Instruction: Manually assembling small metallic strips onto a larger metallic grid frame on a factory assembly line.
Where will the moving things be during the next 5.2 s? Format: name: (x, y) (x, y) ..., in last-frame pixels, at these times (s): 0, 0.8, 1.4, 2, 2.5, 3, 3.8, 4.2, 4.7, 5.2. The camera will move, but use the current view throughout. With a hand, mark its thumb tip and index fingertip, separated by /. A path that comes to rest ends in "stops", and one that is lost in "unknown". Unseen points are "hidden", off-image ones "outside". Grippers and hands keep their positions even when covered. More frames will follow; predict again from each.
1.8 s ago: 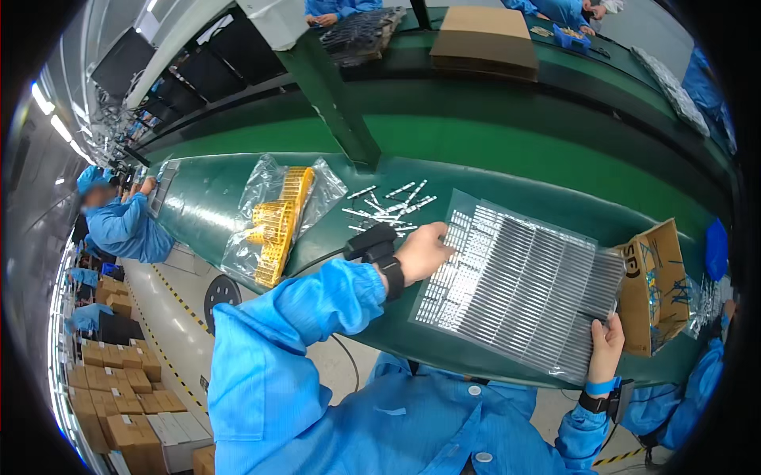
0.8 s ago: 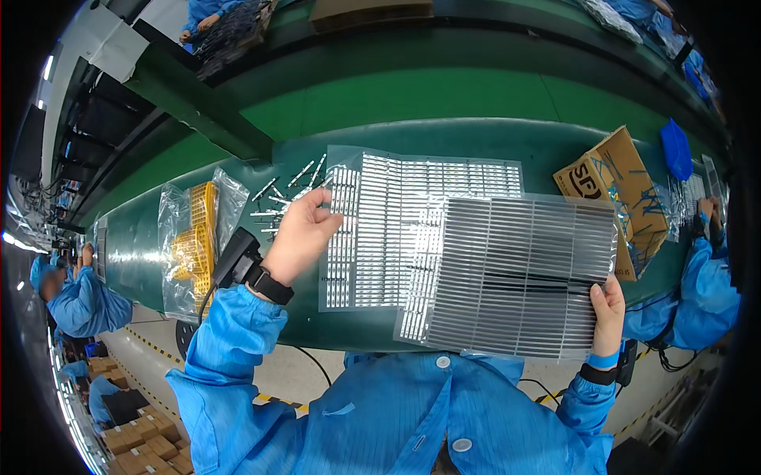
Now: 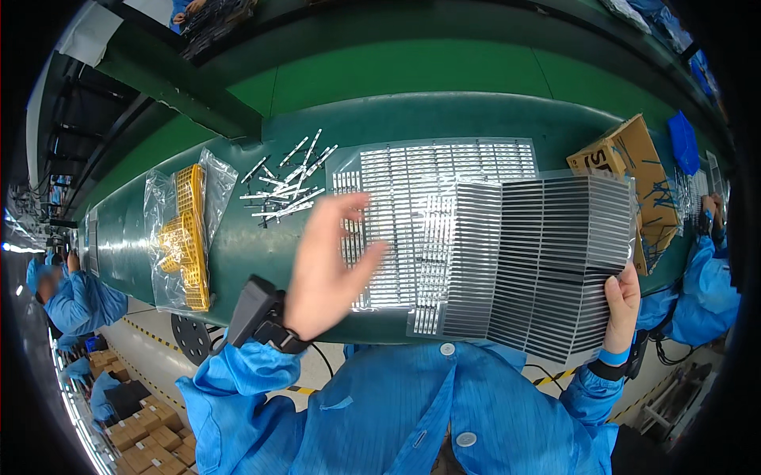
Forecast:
dark striped grid sheet: (529, 261) (462, 215) (438, 220) (437, 220) (436, 224) (454, 222) (480, 202) (478, 187) (465, 236) (465, 227)
left hand: (377, 249)/(364, 197) (373, 246)/(379, 224) (356, 255)/(330, 221) (340, 262)/(314, 221) (357, 219)/(361, 213) (363, 219)/(363, 202) (359, 216)/(345, 206) (358, 218)/(355, 199) (391, 246)/(383, 225) (387, 251)/(347, 191)
right hand: (611, 277)/(608, 250) (586, 223)/(589, 187) (532, 235)/(546, 208) (534, 224)/(539, 194) (538, 223)/(542, 193) (542, 201)/(558, 174) (602, 226)/(603, 203) (589, 225)/(586, 203) (558, 233)/(549, 227) (567, 230)/(581, 213)

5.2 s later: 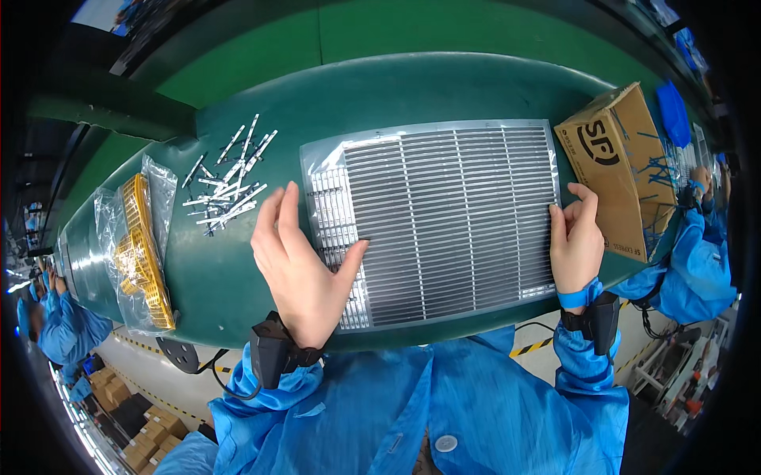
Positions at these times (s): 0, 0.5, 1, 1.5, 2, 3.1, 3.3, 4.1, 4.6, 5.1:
pile of small metallic strips: (228, 184) (228, 184) (228, 184) (234, 182) (261, 201) (248, 208) stops
small white metallic strip: hidden hidden hidden hidden hidden hidden hidden (243, 168) (404, 256) (440, 296)
left hand: (348, 245)/(291, 183) (407, 286)/(400, 211) (419, 287)/(407, 208) (274, 208)/(218, 149) (276, 220)/(266, 180) (283, 205)/(286, 167) (295, 200)/(289, 185) (245, 167)/(236, 149) (394, 275)/(390, 257) (422, 303)/(424, 293)
right hand: (555, 207)/(571, 188) (490, 249)/(503, 192) (474, 244)/(481, 187) (475, 244)/(483, 187) (474, 247)/(479, 189) (451, 267)/(463, 202) (455, 270)/(468, 206) (477, 262)/(478, 221) (422, 282)/(425, 241) (453, 302)/(457, 293)

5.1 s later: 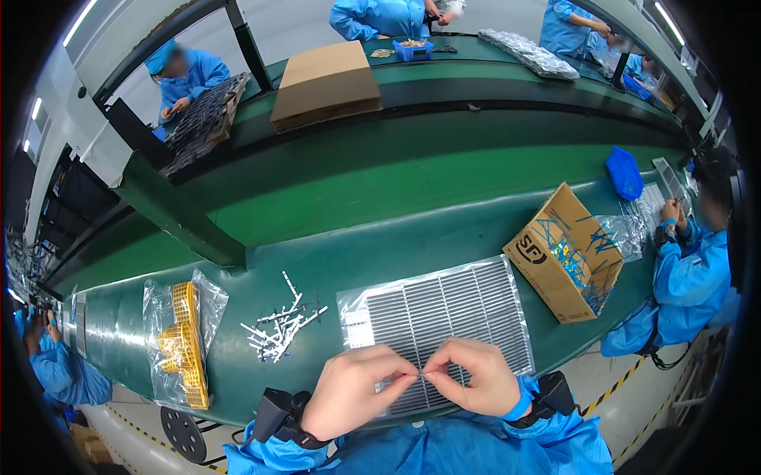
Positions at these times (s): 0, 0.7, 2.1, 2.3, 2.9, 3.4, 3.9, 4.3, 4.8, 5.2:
small white metallic strip: (421, 374) (426, 391) (432, 406) (432, 418) (374, 391) (373, 350) (405, 354) (394, 352) (404, 311) (393, 311)
thin blue backing film: hidden hidden hidden (435, 418) (529, 310) hidden hidden hidden hidden hidden
left hand: (409, 380)/(410, 374) (413, 394)/(412, 387) (421, 411)/(420, 397) (426, 416)/(425, 404) (384, 401)/(373, 392) (374, 356)/(380, 329) (385, 356)/(402, 317) (376, 357)/(390, 320) (345, 325)/(362, 311) (349, 324)/(366, 312)
right hand: (430, 378)/(432, 370) (437, 391)/(435, 384) (443, 403)/(440, 396) (441, 402)/(437, 397) (555, 304)/(557, 299) (628, 252)/(617, 243) (459, 338)/(460, 331) (405, 354)/(407, 345) (421, 310)/(423, 309) (415, 317)/(421, 315)

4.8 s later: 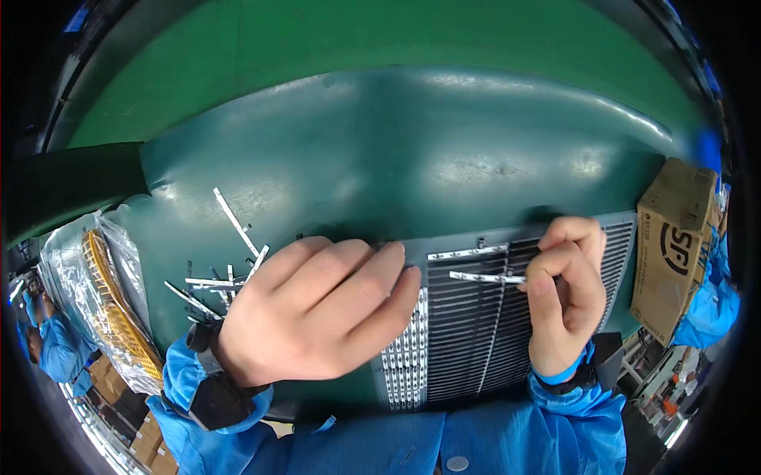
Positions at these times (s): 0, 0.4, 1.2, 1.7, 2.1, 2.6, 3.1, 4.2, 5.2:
small white metallic strip: (487, 278) (470, 277) (466, 271) (466, 269) (464, 264) (465, 264) (458, 259) (463, 238) (463, 238)
left hand: (366, 295)/(406, 274) (375, 294)/(415, 276) (386, 295)/(419, 277) (376, 304)/(417, 279) (378, 301)/(415, 281) (378, 295)/(415, 278) (374, 287)/(432, 270) (318, 273)/(365, 239) (258, 240)/(246, 228)
right hand: (520, 284)/(525, 285) (506, 296)/(515, 291) (501, 292)/(512, 283) (509, 283)/(520, 282) (505, 281)/(518, 278) (502, 282)/(514, 273) (500, 258)/(510, 256) (501, 220)/(535, 205) (514, 215)/(541, 200)

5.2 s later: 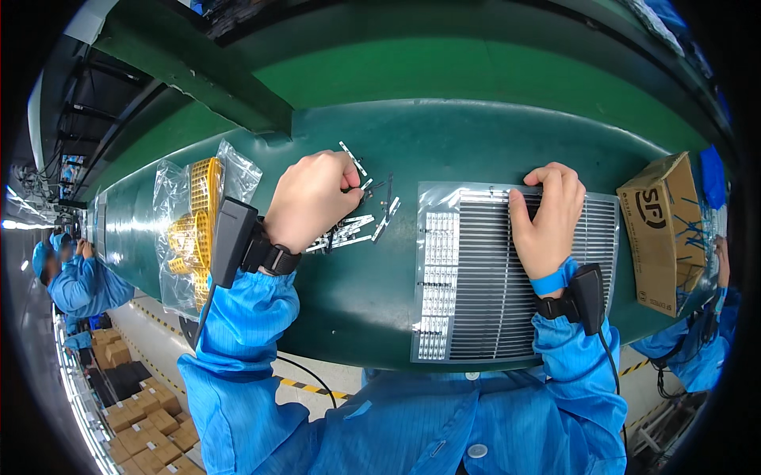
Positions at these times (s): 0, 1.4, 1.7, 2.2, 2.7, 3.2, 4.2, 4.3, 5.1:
small white metallic strip: (364, 185) (466, 266) (470, 274) (412, 218) (451, 222) (486, 249) (514, 194) (515, 194) (494, 220)
thin blue backing film: hidden hidden (479, 277) (492, 248) (691, 226) (700, 240) hidden hidden hidden
left hand: (352, 193)/(347, 182) (440, 261)/(460, 249) (455, 282)/(473, 269) (421, 221)/(414, 215) (438, 231)/(450, 214) (464, 248)/(502, 198) (463, 223)/(459, 213) (463, 223)/(459, 215) (422, 225)/(439, 209)
right hand: (519, 195)/(533, 180) (484, 274)/(484, 264) (491, 269)/(491, 259) (537, 249)/(539, 244) (706, 243)/(707, 245) (704, 252)/(704, 254) (542, 209)/(547, 205) (540, 210)/(545, 205) (526, 229)/(529, 226)

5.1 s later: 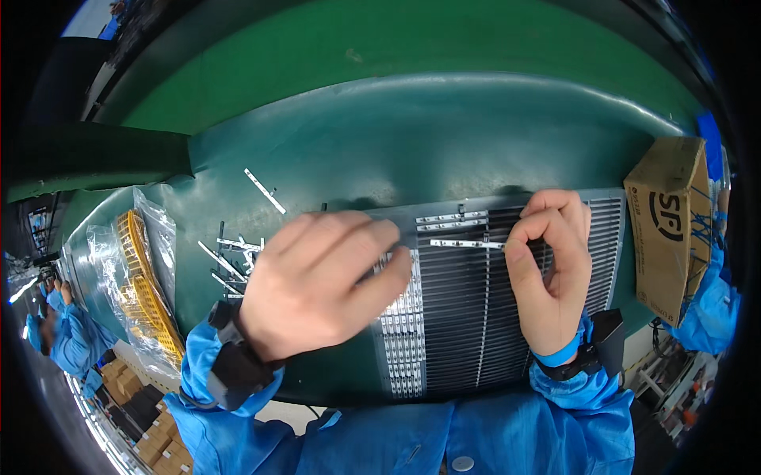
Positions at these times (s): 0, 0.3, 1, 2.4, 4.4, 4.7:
small white metallic strip: (467, 243) (461, 258) (461, 254) (454, 249) (454, 224) (454, 224)
left hand: (370, 267)/(389, 249) (372, 261)/(401, 241) (387, 265)/(412, 249) (383, 271)/(407, 249) (313, 245)/(316, 226) (337, 247)/(335, 238)
right hand: (511, 252)/(516, 251) (501, 266)/(506, 257) (498, 268)/(508, 261) (490, 260)/(504, 256) (492, 213)/(520, 199) (505, 207)/(524, 193)

